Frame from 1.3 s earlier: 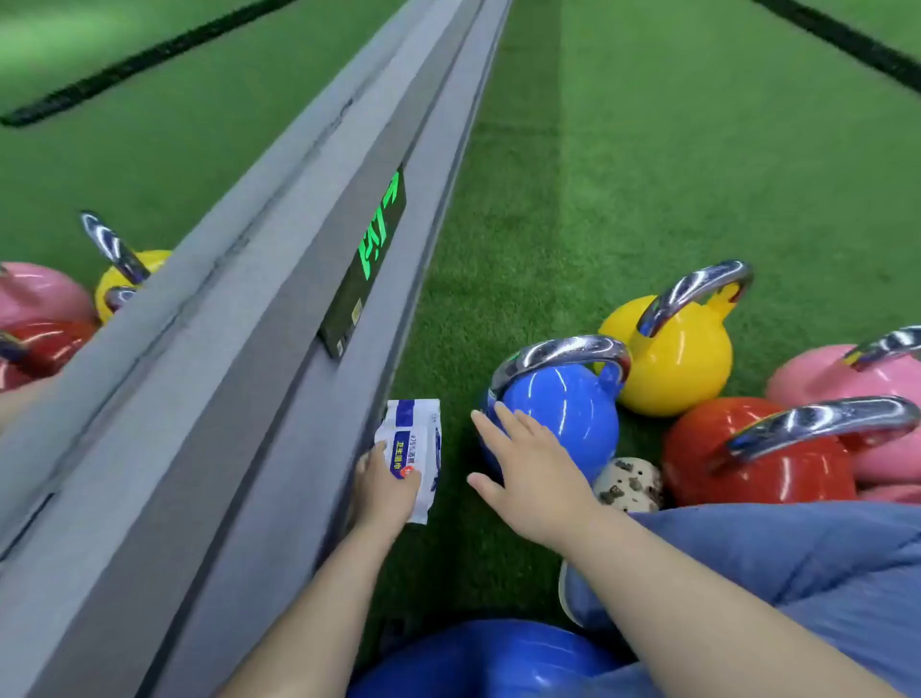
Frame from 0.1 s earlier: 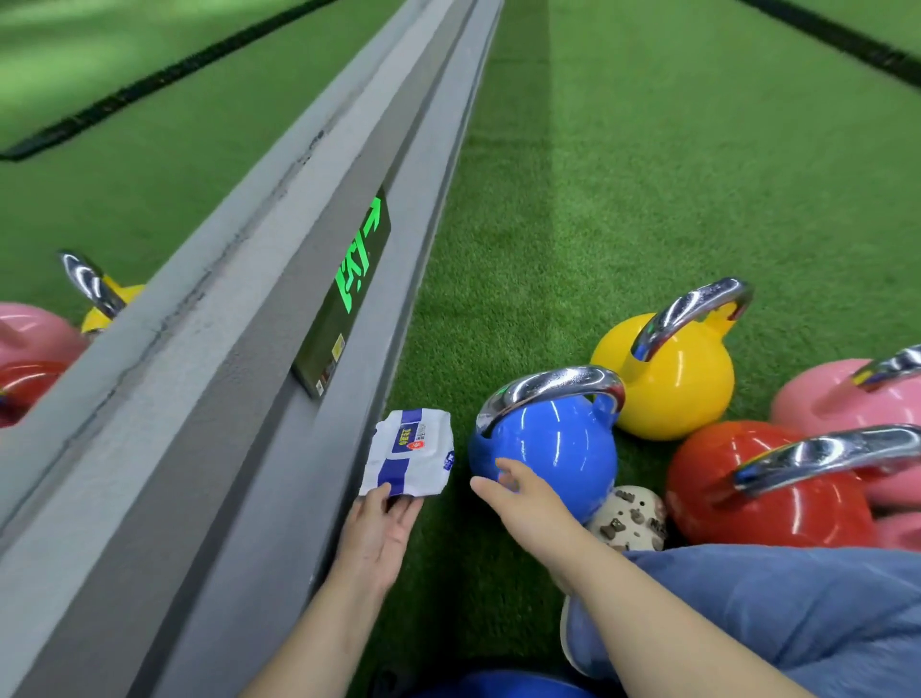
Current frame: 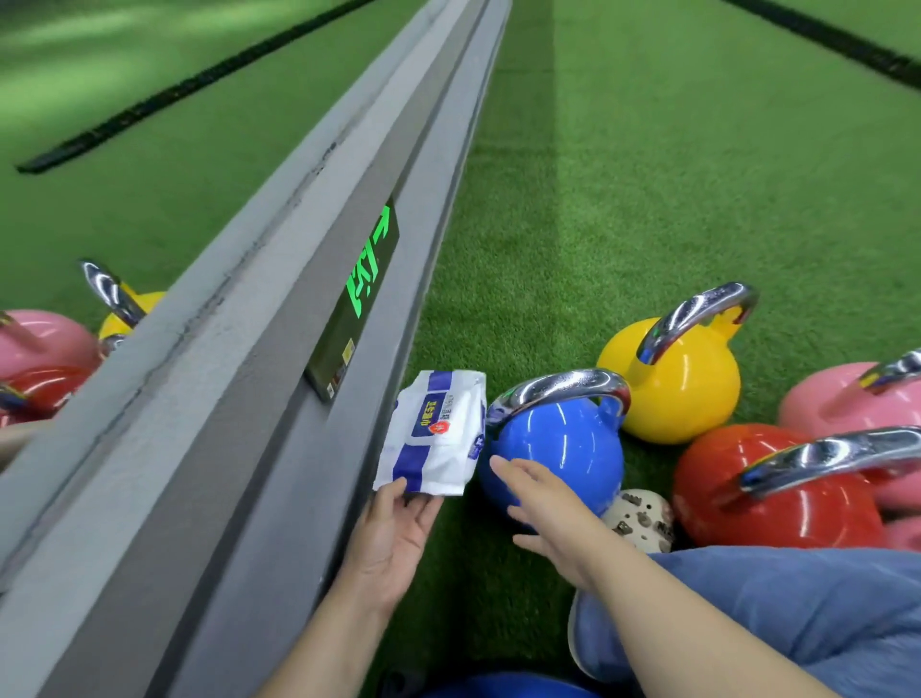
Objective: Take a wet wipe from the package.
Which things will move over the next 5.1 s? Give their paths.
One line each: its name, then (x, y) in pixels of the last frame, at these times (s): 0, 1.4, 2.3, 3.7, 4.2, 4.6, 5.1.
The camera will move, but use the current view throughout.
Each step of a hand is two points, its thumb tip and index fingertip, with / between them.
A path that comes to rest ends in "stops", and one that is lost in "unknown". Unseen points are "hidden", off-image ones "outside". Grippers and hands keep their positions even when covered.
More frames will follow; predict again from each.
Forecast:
white and blue wet wipe package: (433, 430) (650, 414) (612, 419) (573, 425) (492, 427) (546, 430) (470, 458)
white wet wipe: hidden hidden hidden (559, 396) (580, 469) (571, 521) (573, 482)
left hand: (427, 465)/(424, 449) (517, 363)/(548, 354) (494, 358)/(519, 350) (518, 394)/(491, 371) (461, 404)/(439, 383) (481, 385)/(500, 384) (444, 427)/(427, 415)
right hand: (489, 454)/(500, 457) (541, 401)/(562, 355) (549, 407)/(535, 410) (578, 386)/(581, 402) (582, 394)/(565, 381) (537, 439)/(503, 410) (572, 417)/(561, 413)

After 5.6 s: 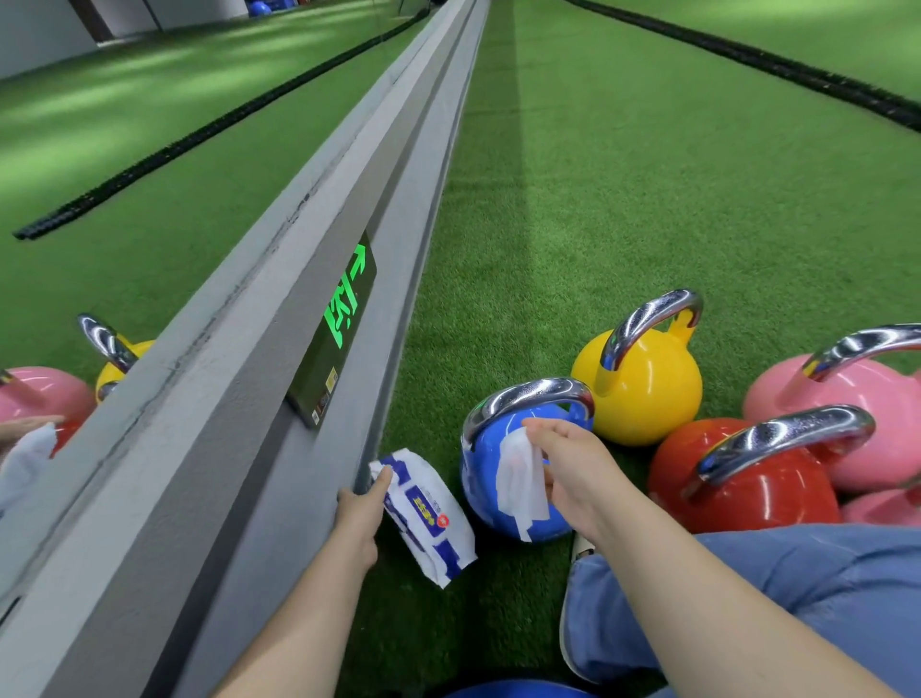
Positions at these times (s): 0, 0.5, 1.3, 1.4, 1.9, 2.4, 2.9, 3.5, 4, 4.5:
white and blue wet wipe package: (423, 515) (409, 497) stops
white wet wipe: (521, 479) (516, 473) (505, 474) (506, 467) (501, 463) (536, 457) (543, 498) (497, 463) (516, 465) (501, 457)
left hand: (401, 458)/(373, 479) (503, 435)/(530, 447) (502, 455)/(492, 451) (490, 463)/(482, 466) (435, 403)/(444, 411) (454, 459)/(463, 452) (548, 466)/(548, 484) (486, 426)/(525, 418) (492, 441)/(504, 436) (462, 443)/(464, 431)
right hand: (527, 429)/(516, 425) (514, 426)/(516, 414) (516, 429)/(513, 433) (531, 419)/(552, 418) (525, 433)/(528, 460) (549, 389)/(549, 383) (535, 414)/(529, 384) (584, 416)/(564, 446) (540, 431)/(542, 431) (526, 452)/(539, 418)

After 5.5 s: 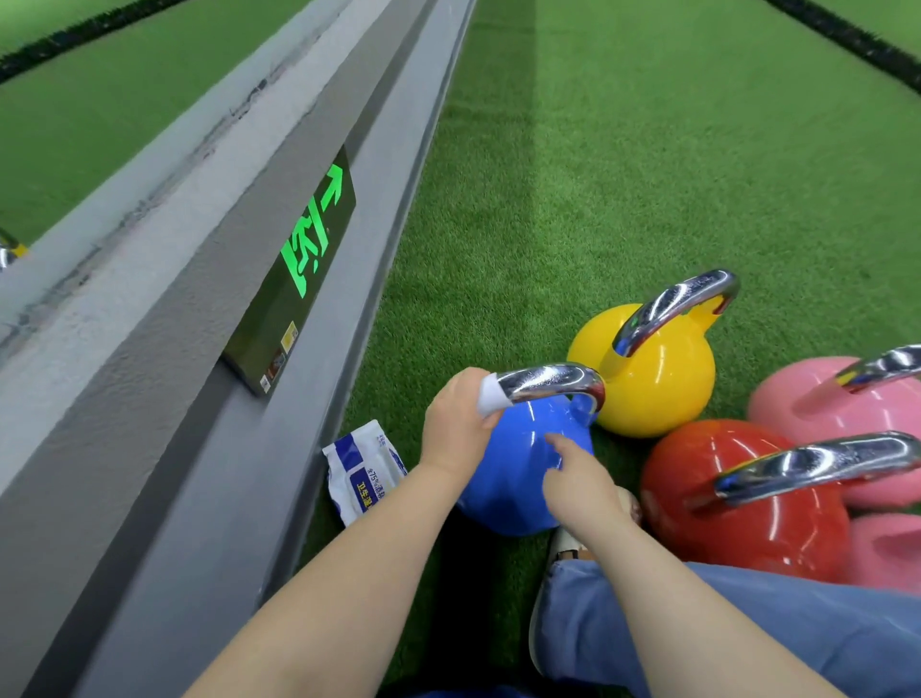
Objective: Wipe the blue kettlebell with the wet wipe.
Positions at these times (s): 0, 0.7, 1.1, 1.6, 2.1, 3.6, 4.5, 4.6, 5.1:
white wet wipe: (491, 393) (458, 424) (500, 398) (472, 449) (466, 450) (457, 453) (460, 461) (468, 456) (461, 450)
left hand: (494, 405)/(489, 388) (490, 415)/(476, 414) (550, 383)/(515, 408) (456, 432)/(454, 428) (479, 438)/(464, 427) (427, 431)/(452, 415) (435, 433)/(450, 410) (439, 443)/(452, 417) (425, 422)/(457, 418)
right hand: (559, 470)/(546, 429) (561, 487)/(546, 429) (565, 482)/(544, 432) (566, 489)/(545, 432) (563, 485)/(546, 428) (492, 463)/(485, 470) (485, 453)/(483, 462) (500, 433)/(491, 439) (473, 463)/(468, 436)

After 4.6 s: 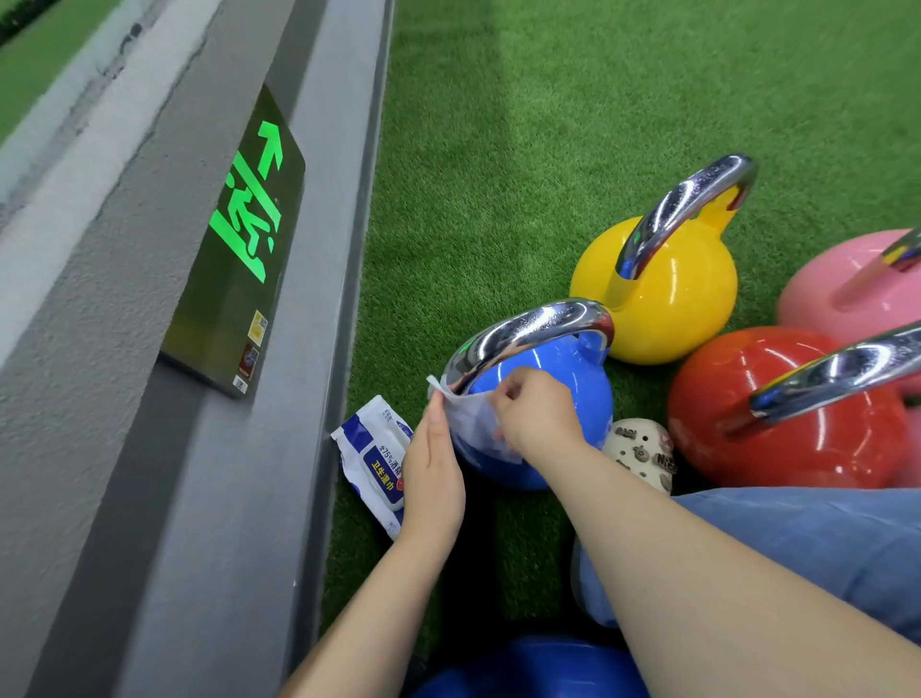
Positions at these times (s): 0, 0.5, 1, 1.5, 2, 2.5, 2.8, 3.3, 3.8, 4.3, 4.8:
white wet wipe: (472, 420) (465, 415) (462, 408) (494, 343) (490, 347) (590, 321) (507, 341) (532, 336) (561, 328) (582, 327) (589, 325)
left hand: (437, 413)/(448, 382) (421, 392)/(456, 381) (413, 354)/(468, 357) (506, 354)/(508, 305) (492, 362)/(479, 340) (552, 320)/(562, 292) (504, 349)/(489, 337) (553, 352)/(528, 340) (606, 339)/(588, 343) (621, 338)/(591, 351) (592, 297)/(569, 313)
right hand: (503, 390)/(494, 398) (479, 427)/(470, 398) (484, 403)/(478, 372) (504, 413)/(492, 343) (542, 388)/(538, 356) (594, 381)/(585, 356) (594, 362)/(587, 325) (610, 258)/(586, 263) (595, 253)/(572, 260) (619, 289)/(599, 303) (618, 313)/(596, 306)

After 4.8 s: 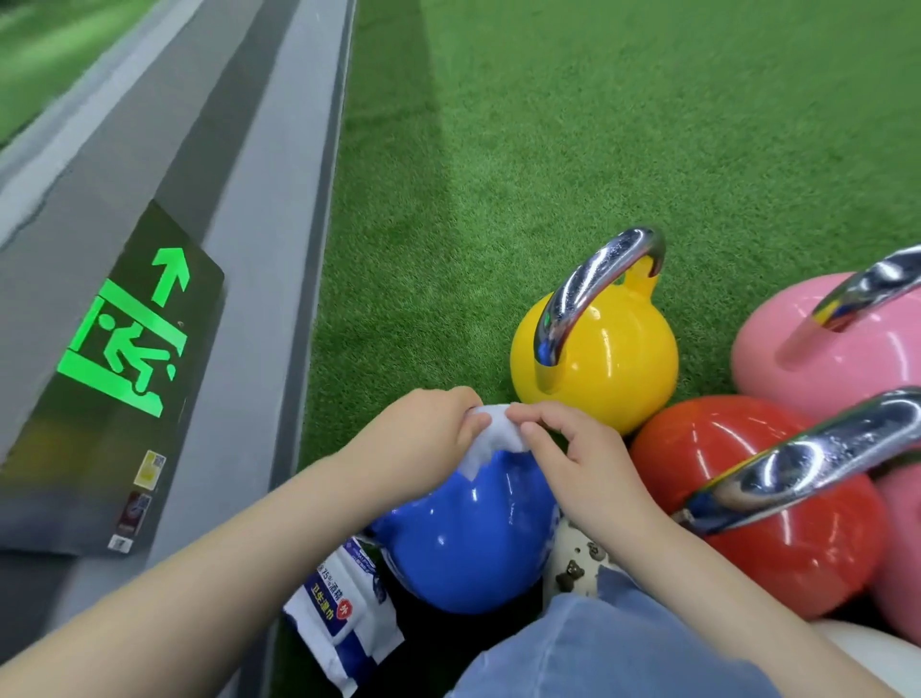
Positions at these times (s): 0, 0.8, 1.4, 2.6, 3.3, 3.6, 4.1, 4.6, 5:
white wet wipe: (492, 436) (513, 442) (510, 444) (510, 443) (529, 441) (529, 449) (529, 446) (517, 426) (523, 436)
left hand: (490, 407)/(474, 421) (529, 417)/(518, 456) (528, 430)/(513, 454) (530, 420)/(521, 458) (526, 538)/(548, 511) (470, 454)/(453, 414) (458, 456)/(464, 475) (500, 566)/(506, 506) (499, 551)/(515, 499)
right hand: (520, 421)/(498, 414) (555, 468)/(515, 437) (556, 454)/(514, 419) (564, 476)/(522, 436) (539, 461)/(496, 423) (553, 459)/(510, 430) (507, 469)/(513, 437) (491, 444)/(484, 426) (487, 476)/(486, 422)

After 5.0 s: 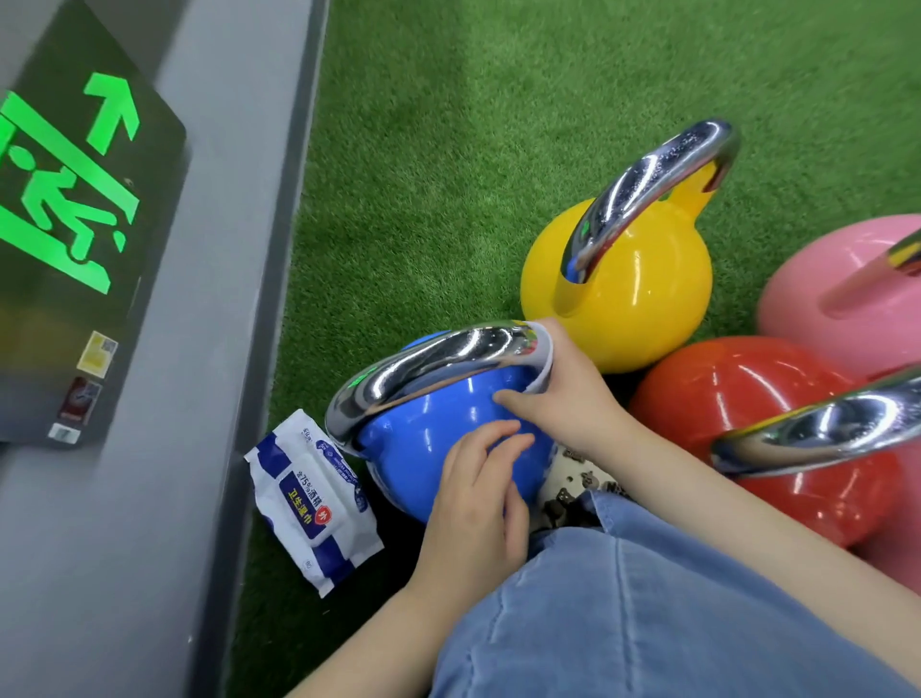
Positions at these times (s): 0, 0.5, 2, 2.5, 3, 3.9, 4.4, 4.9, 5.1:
white wet wipe: (541, 357) (537, 388) (426, 373) (500, 345) (525, 344) (361, 435) (363, 406) (525, 352) (558, 370)
left hand: (504, 476)/(528, 424) (533, 480)/(546, 415) (387, 500)/(361, 452) (484, 379)/(454, 338) (493, 344)/(486, 338) (385, 416)/(369, 409) (400, 402)/(376, 405) (476, 344)/(483, 308) (547, 360)/(529, 315)
right hand: (495, 397)/(500, 338) (540, 356)/(518, 363) (440, 381)/(413, 331) (512, 377)/(506, 322) (552, 390)/(516, 305) (527, 421)/(549, 309) (531, 410)/(563, 305) (591, 384)/(592, 334) (646, 394)/(640, 360)

